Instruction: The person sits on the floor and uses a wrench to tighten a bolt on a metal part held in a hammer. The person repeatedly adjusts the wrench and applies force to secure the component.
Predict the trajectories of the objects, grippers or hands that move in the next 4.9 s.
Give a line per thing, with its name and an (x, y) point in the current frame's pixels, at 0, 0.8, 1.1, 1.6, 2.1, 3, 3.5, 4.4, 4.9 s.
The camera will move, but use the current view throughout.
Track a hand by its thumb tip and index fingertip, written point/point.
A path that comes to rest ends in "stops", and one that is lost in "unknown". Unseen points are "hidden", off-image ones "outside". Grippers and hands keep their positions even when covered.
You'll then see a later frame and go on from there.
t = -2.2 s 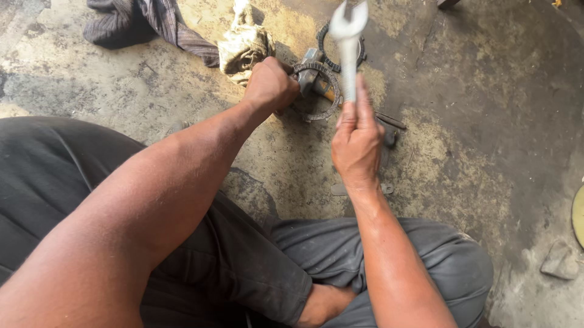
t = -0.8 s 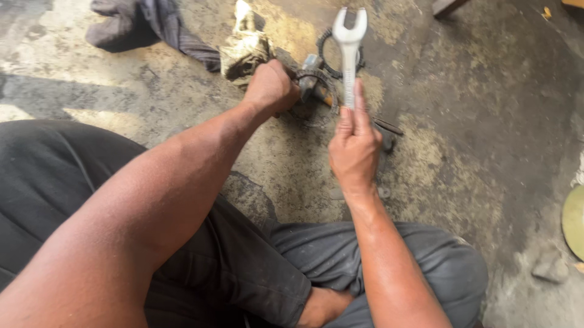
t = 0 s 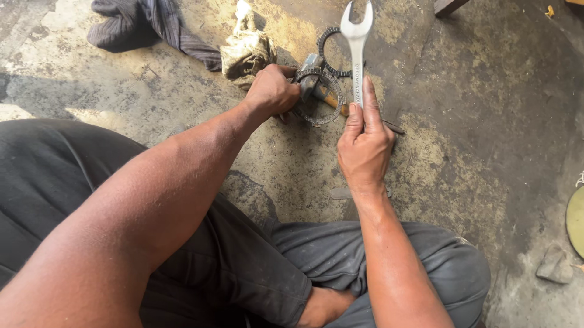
silver open-end wrench: (357, 66) (325, 93) (327, 91) (324, 89) (324, 88) (335, 76) (349, 63) (342, 71) (336, 74)
left hand: (301, 86)/(293, 71) (301, 84)/(289, 68) (298, 88)/(290, 73) (305, 81)/(289, 76) (300, 80)/(292, 77) (298, 83)/(291, 81) (300, 87)/(289, 84) (293, 85)/(284, 79) (296, 86)/(290, 84)
right hand: (351, 103)/(365, 75) (330, 114)/(338, 85) (332, 124)/(341, 99) (324, 117)/(332, 90) (330, 117)/(341, 93) (340, 113)/(351, 86) (343, 109)/(360, 80) (340, 111)/(353, 84) (335, 119)/(350, 90)

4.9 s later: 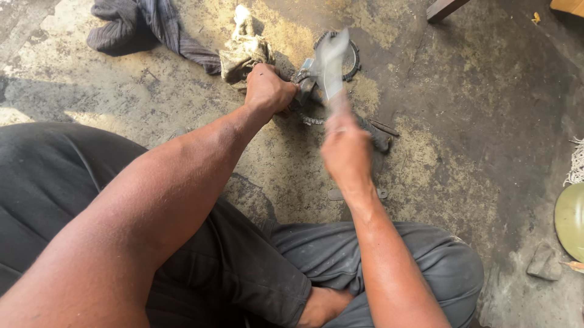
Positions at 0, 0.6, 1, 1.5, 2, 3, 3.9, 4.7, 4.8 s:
silver open-end wrench: (332, 77) (355, 64) (352, 66) (334, 88) (347, 74) (323, 92) (326, 91) (338, 82) (348, 73)
left hand: (293, 89)/(287, 87) (292, 88)/(284, 86) (297, 89)/(283, 88) (297, 87)/(286, 86) (297, 90)/(284, 88) (299, 78)/(283, 72) (295, 91)/(288, 87) (285, 85)/(276, 86) (287, 87)/(282, 92)
right hand: (331, 122)/(345, 93) (346, 105)/(364, 80) (342, 114)/(361, 89) (338, 121)/(350, 94) (344, 113)/(357, 89) (329, 123)/(337, 99) (335, 127)/(343, 104) (337, 112)/(350, 88) (346, 113)/(359, 89)

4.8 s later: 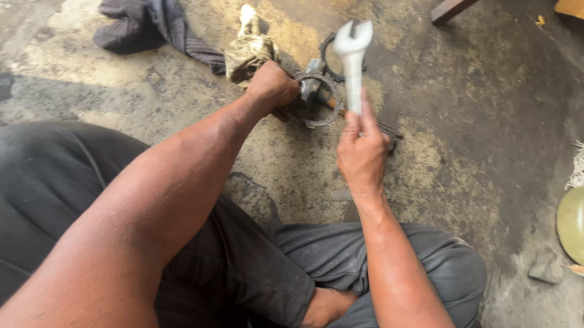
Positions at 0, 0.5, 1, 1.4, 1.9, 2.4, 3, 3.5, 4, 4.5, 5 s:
silver open-end wrench: (353, 77) (335, 92) (344, 78) (327, 95) (351, 73) (330, 93) (327, 98) (348, 82) (330, 97) (359, 77) (333, 93)
left hand: (292, 89)/(287, 95) (296, 83)/(280, 73) (295, 88)/(292, 87) (293, 89)/(285, 89) (292, 90)/(284, 90) (293, 88)/(284, 87) (290, 92)/(287, 88) (291, 90)/(281, 91) (294, 91)/(287, 92) (288, 91)/(285, 97) (294, 86)/(285, 86)
right hand: (351, 116)/(364, 93) (342, 116)/(349, 92) (346, 117)/(355, 100) (335, 126)/(342, 103) (346, 114)/(358, 89) (334, 127)/(340, 101) (333, 119)/(341, 99) (344, 113)/(358, 88) (333, 125)/(345, 100) (347, 111)/(360, 86) (340, 121)/(350, 97)

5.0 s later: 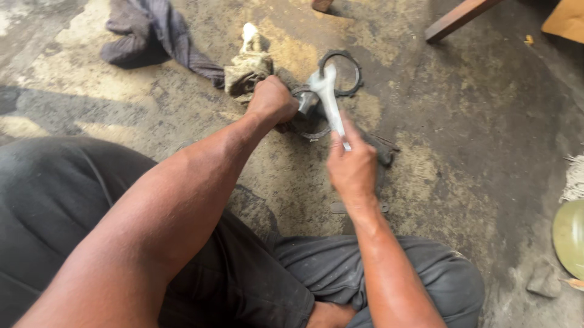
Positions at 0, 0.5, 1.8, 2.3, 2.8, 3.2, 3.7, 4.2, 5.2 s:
silver open-end wrench: (330, 107) (340, 94) (326, 110) (337, 113) (359, 93) (346, 92) (342, 99) (336, 112) (330, 143)
left hand: (292, 100)/(284, 99) (290, 100)/(282, 97) (289, 97)/(291, 89) (285, 103)/(286, 94) (288, 102)/(291, 95) (291, 98)/(290, 96) (285, 102)/(285, 99) (291, 99)/(283, 98) (289, 98)/(289, 98)
right hand: (337, 134)/(347, 111) (338, 131)/(353, 106) (333, 142)/(341, 122) (345, 143)/(357, 124) (355, 126)/(366, 102) (347, 131)/(358, 110) (345, 133)/(353, 114) (346, 139)/(349, 126) (269, 246)/(270, 235)

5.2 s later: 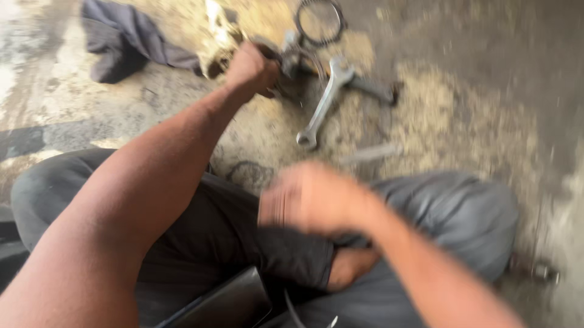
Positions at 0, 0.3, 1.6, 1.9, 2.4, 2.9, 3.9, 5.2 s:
silver open-end wrench: (325, 103) (330, 97) (323, 56) (309, 89) (325, 44) (308, 74) (361, 53) (325, 45)
grey toothed metal ring: (299, 75) (304, 64) (299, 87) (293, 106) (298, 89) (297, 87) (300, 80) (295, 80)
left hand: (271, 70)/(271, 70) (280, 64)/(278, 57) (278, 84)/(272, 86) (265, 97)/(273, 87) (260, 84)/(264, 77) (261, 91)/(257, 84) (283, 62)/(278, 61) (272, 74)/(268, 74)
right hand: (269, 213)/(273, 204) (311, 122)/(339, 104) (332, 89)/(333, 65) (322, 119)/(325, 97) (332, 83)/(339, 55) (322, 100)/(324, 80) (348, 84)/(356, 77) (336, 80)/(342, 59)

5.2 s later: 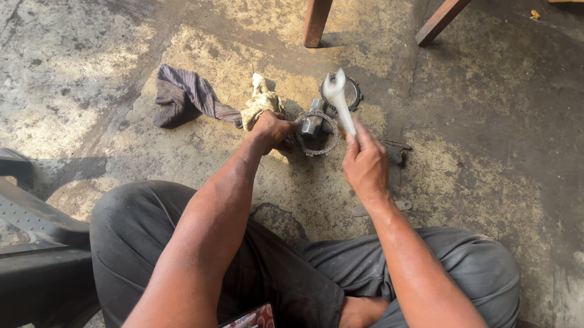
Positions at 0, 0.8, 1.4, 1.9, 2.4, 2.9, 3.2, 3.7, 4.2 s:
silver open-end wrench: (343, 109) (329, 119) (330, 122) (342, 107) (334, 119) (329, 126) (330, 126) (341, 109) (327, 126)
right hand: (351, 138)/(356, 121) (340, 146)/(344, 127) (338, 147)/(340, 132) (344, 136)/(350, 113) (346, 144)/(350, 120) (339, 150)/(341, 131) (342, 150)/(345, 134) (344, 138)/(351, 116) (338, 152)/(341, 131)

